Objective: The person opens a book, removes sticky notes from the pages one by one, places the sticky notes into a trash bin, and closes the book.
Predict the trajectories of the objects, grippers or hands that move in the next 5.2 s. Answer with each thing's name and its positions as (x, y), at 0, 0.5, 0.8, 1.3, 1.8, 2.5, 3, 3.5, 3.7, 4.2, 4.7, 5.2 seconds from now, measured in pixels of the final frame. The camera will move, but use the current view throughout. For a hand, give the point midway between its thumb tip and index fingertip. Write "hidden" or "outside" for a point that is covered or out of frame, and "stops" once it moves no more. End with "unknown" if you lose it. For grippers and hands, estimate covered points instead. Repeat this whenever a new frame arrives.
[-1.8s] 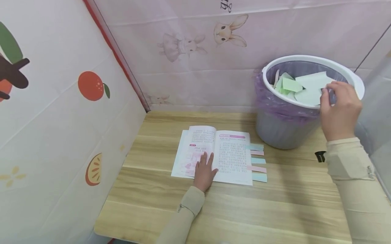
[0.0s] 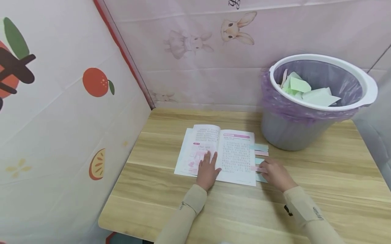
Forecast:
pink sticky tab: (256, 169) (255, 168) (255, 168) (255, 168) (256, 166) (256, 166) (256, 166) (256, 166) (255, 164) (257, 155) (272, 118) (312, 85)
right hand: (258, 171) (256, 170) (255, 170) (257, 170) (259, 167) (258, 167) (257, 165) (254, 167) (253, 165) (258, 155) (278, 121) (317, 86)

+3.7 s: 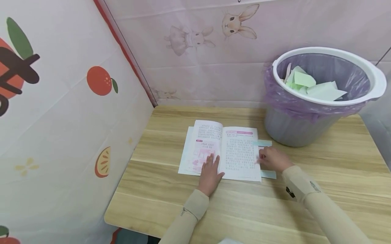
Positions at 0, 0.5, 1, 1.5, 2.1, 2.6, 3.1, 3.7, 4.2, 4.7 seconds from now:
pink sticky tab: (258, 161) (260, 152) (276, 114) (318, 79) hidden hidden hidden hidden hidden hidden
right hand: (256, 162) (262, 152) (282, 117) (323, 80) (327, 80) (269, 139) (258, 147) (257, 147) (258, 147) (261, 144)

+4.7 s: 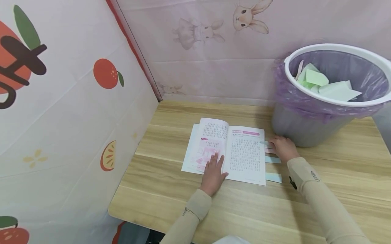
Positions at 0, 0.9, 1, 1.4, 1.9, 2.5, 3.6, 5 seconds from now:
light blue sticky tab: (265, 143) (277, 138) (281, 135) (323, 103) (329, 79) hidden hidden hidden
right hand: (267, 144) (279, 139) (283, 135) (327, 104) (332, 83) (320, 88) (264, 159) (264, 149)

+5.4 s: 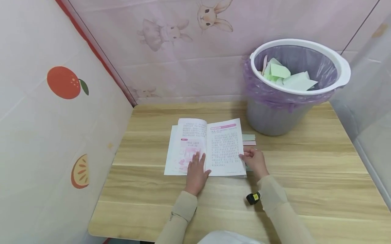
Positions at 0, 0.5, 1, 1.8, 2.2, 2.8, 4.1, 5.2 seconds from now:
pale green square sticky note: hidden hidden hidden (227, 156) (227, 156) (227, 156) (223, 154) (236, 150)
left hand: (204, 162) (204, 162) (194, 167) (197, 180) (200, 164) (204, 162) (210, 168) unknown
right hand: (238, 153) (236, 164) (217, 167) (198, 165) (198, 167) (203, 172) (221, 157) (240, 151)

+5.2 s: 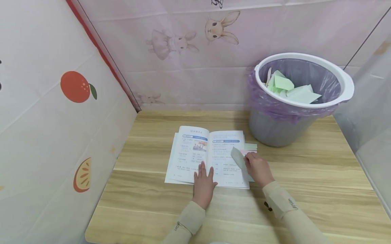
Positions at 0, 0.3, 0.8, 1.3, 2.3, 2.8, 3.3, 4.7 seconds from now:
pale green square sticky note: (238, 158) (241, 157) (252, 148) (287, 105) (303, 95) stops
pink sticky tab: (249, 152) (249, 152) (249, 152) (249, 152) (249, 152) (249, 152) (244, 153) (250, 142)
right hand: (243, 159) (245, 158) (258, 151) (294, 111) (280, 106) (252, 152) (244, 154) (249, 142)

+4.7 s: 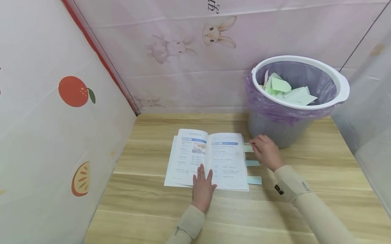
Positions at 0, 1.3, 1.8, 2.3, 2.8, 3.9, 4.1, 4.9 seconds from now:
pink sticky tab: (248, 144) (302, 91) hidden hidden hidden hidden hidden hidden
right hand: (247, 143) (292, 97) (253, 163) (244, 180) (240, 177) (206, 179) (201, 176) (198, 179)

